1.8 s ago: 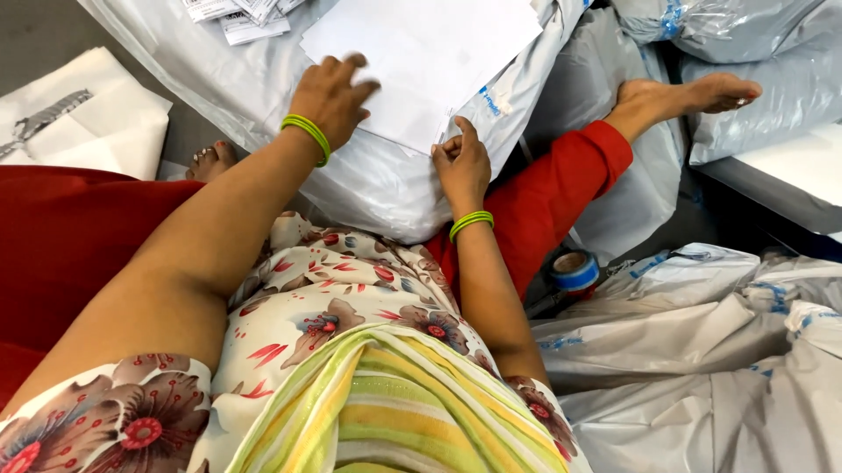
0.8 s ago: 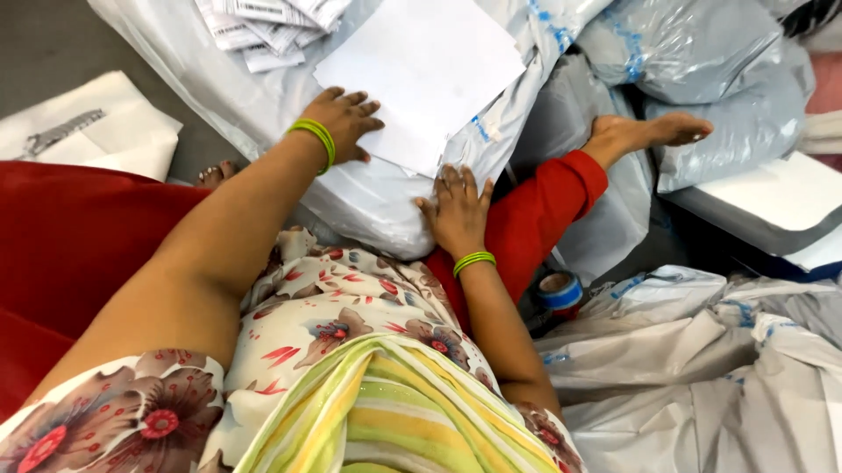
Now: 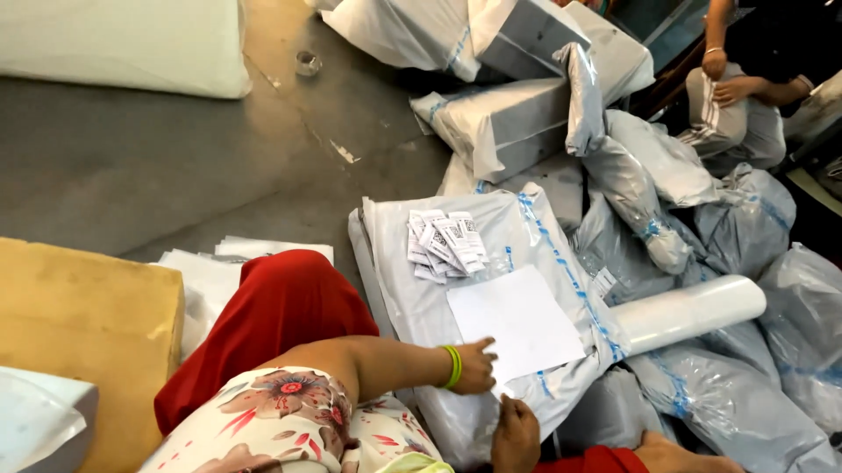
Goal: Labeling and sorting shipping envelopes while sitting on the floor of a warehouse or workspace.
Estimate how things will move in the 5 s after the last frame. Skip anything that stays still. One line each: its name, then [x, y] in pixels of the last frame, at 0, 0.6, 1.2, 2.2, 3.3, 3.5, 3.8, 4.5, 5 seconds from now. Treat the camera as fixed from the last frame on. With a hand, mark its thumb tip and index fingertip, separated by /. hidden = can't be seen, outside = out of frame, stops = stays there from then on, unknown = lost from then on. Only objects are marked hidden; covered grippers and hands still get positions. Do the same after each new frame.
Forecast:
folded shipping label sheet: [505, 389] [550, 395] [549, 386] [548, 307] stops
white shipping label sheet: [516, 322] [516, 322] [516, 322] [516, 322] [502, 349] [482, 360] [468, 359] [478, 345] [478, 346]
left hand: [482, 385]/[481, 378] [477, 342]/[471, 341] [490, 387]/[486, 385] [467, 361]/[482, 342] [457, 362]/[462, 356] [463, 354]/[464, 344] [469, 335]/[474, 321] [465, 418]/[493, 385] [460, 412]/[488, 382]
right hand: [503, 405]/[504, 393] [534, 437]/[536, 432] [510, 420]/[510, 417] [503, 410]/[518, 399] [496, 446]/[499, 431] [494, 443]/[497, 419] [485, 421]/[490, 416] [500, 400]/[516, 395] [499, 399]/[518, 396]

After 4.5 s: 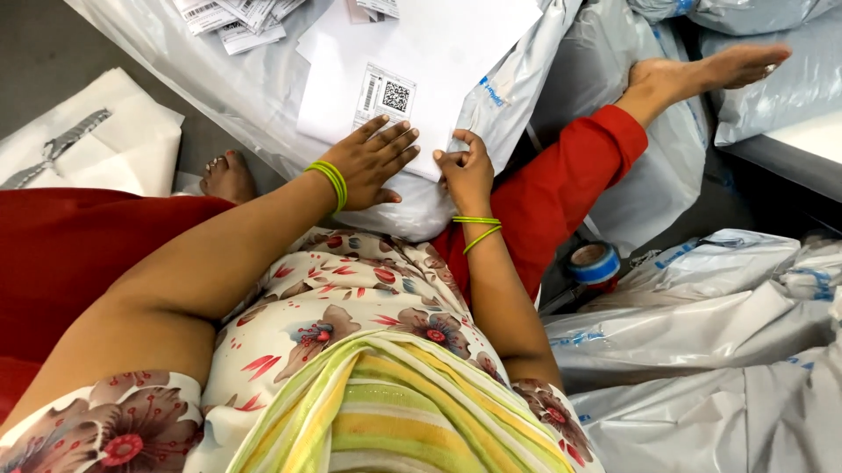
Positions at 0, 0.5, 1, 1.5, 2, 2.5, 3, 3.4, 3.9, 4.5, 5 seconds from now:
white shipping label sheet: [382, 105] [383, 105] [387, 112] [387, 111] [389, 114] [423, 126] [412, 114] [414, 105] [418, 112] [421, 120] [434, 93]
left hand: [400, 199]/[414, 146] [395, 195]/[411, 144] [338, 165]/[348, 109] [334, 133]/[343, 103] [340, 138]/[349, 118] [383, 138]/[386, 117] [364, 188]/[377, 151] [370, 133]/[359, 122] [371, 145]/[355, 85] [377, 124]/[382, 123] [393, 105]/[398, 100]
right hand: [435, 154]/[454, 136] [433, 154]/[455, 136] [436, 152]/[458, 131] [338, 197]/[345, 149] [423, 210]/[438, 186] [421, 181]/[419, 150] [437, 182]/[421, 161] [445, 155]/[468, 134] [438, 163]/[464, 139] [440, 161]/[439, 150] [430, 158]/[414, 126]

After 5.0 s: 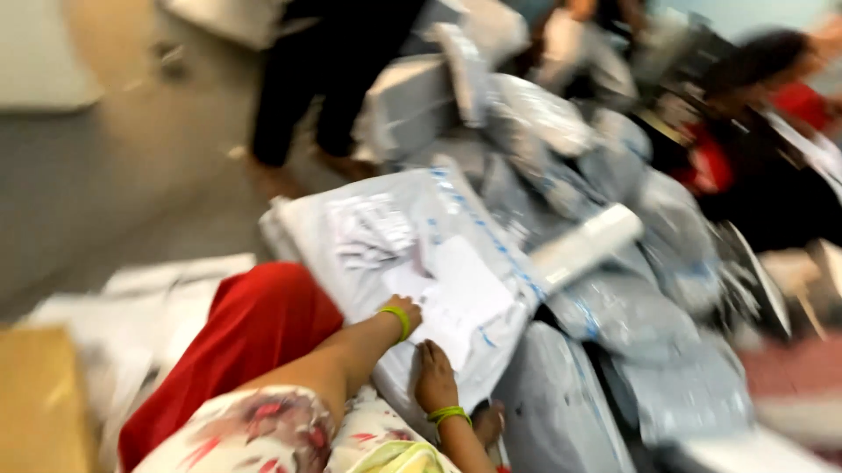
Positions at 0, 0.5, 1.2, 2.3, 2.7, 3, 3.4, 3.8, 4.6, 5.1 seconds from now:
white shipping label sheet: [445, 328] [441, 329] [430, 319] [453, 328] [446, 337] [420, 357] [411, 353] [411, 341] stops
left hand: [409, 326]/[411, 324] [408, 332]/[413, 324] [401, 327]/[405, 322] [423, 335]/[427, 334] [417, 338]/[413, 321] [396, 334]/[418, 325] [374, 361]/[390, 355] [390, 344]/[374, 337] [381, 336]/[389, 326] [373, 337]/[386, 323]
right hand: [425, 372]/[422, 345] [411, 368]/[408, 342] [427, 373]/[426, 364] [435, 380]/[435, 372] [447, 374]/[447, 372] [441, 390]/[441, 371] [443, 381]/[439, 367] [436, 362]/[443, 370] [430, 357]/[438, 352] [397, 390]/[412, 363]

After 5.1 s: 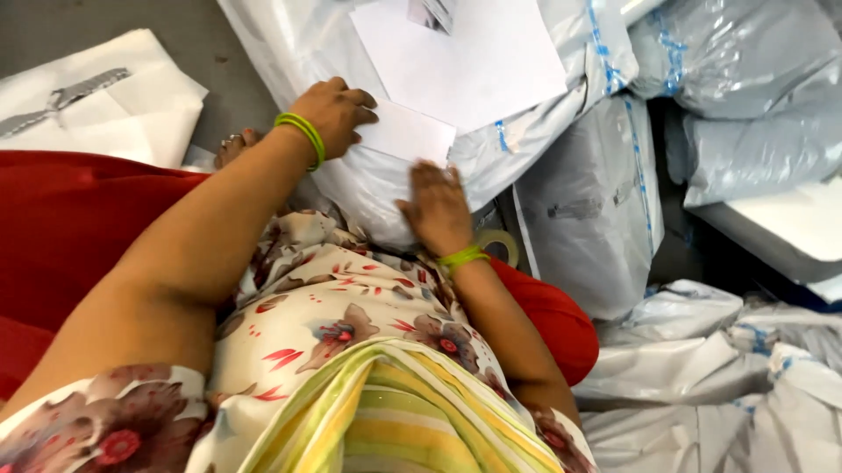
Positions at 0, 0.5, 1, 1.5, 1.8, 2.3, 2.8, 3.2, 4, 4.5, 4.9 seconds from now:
folded shipping label sheet: [435, 13] [435, 13] [435, 13] [435, 13] [435, 13] [435, 13] [435, 13] [435, 13] outside outside outside
white shipping label sheet: [405, 133] [421, 123] [444, 115] [429, 193] [406, 214] [511, 149] [476, 119] [467, 55] outside outside outside
large flat parcel in white plastic: [414, 68] [414, 68] [414, 68] [414, 68] [414, 68] [414, 68] [396, 42] [370, 47] [339, 45] [344, 65] [344, 65]
left hand: [357, 140]/[373, 117] [386, 132]/[380, 127] [393, 121]/[398, 118] [406, 191]/[409, 178] [409, 197]/[397, 192] [342, 84]/[336, 52] [296, 93]/[277, 77] [318, 151]/[318, 147] [313, 202]/[318, 193] [342, 225]/[350, 216] [342, 221]/[352, 213]
right hand: [399, 201]/[413, 165] [442, 192]/[456, 165] [451, 180]/[491, 147] [457, 193]/[456, 191] [445, 200]/[443, 201] [539, 180]/[528, 178] [505, 157]/[508, 156] [478, 102]/[480, 99] [371, 37]/outside outside outside

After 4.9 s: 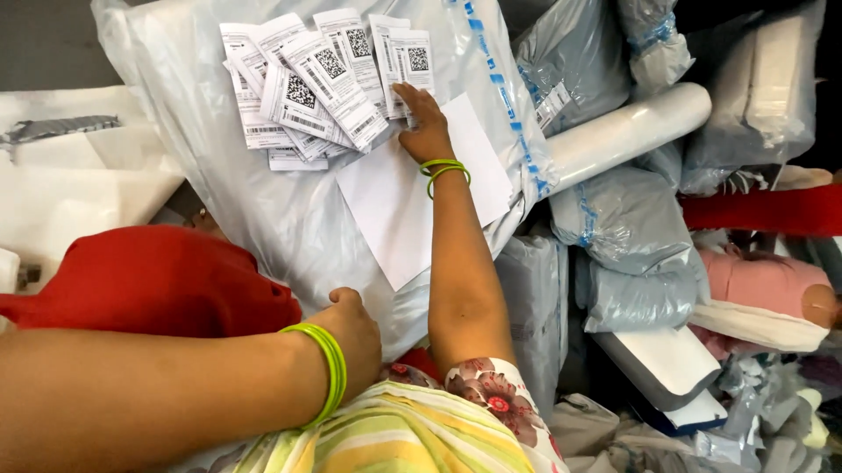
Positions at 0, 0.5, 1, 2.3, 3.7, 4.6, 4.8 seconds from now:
white shipping label sheet: [418, 193] [418, 193] [418, 193] [418, 193] [380, 189] [393, 184] [393, 190]
left hand: [351, 382]/[353, 364] [347, 385]/[359, 371] [346, 384]/[352, 370] [348, 363]/[350, 346] [369, 277]/[357, 275] [404, 275]/[402, 265] [405, 287]/[420, 273]
right hand: [408, 131]/[398, 85] [399, 116]/[423, 96] [416, 120]/[435, 118] [401, 266]/[422, 235] [436, 290]/[436, 286] [439, 294]/[452, 287] [437, 300]/[441, 285]

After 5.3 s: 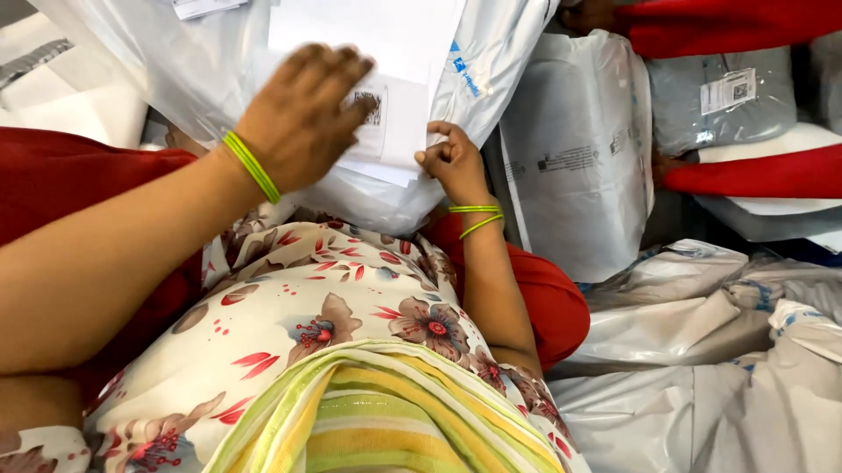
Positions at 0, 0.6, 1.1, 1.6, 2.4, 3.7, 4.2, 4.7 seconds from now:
white shipping label sheet: [362, 112] [340, 88] [343, 85] [347, 87] [341, 93] [369, 98] [364, 101] [361, 95]
left hand: [356, 141]/[367, 108] [333, 201]/[352, 142] [329, 200]/[339, 135] [280, 179]/[293, 115] [279, 127]/[271, 134] [323, 150]/[321, 121] [316, 137]/[301, 81] [313, 133]/[311, 122]
right hand: [414, 158]/[423, 136] [406, 123]/[425, 111] [409, 122]/[426, 109] [390, 136]/[390, 118] [400, 201]/[415, 174] [402, 159]/[424, 131] [401, 157]/[426, 128] [417, 158]/[426, 126]

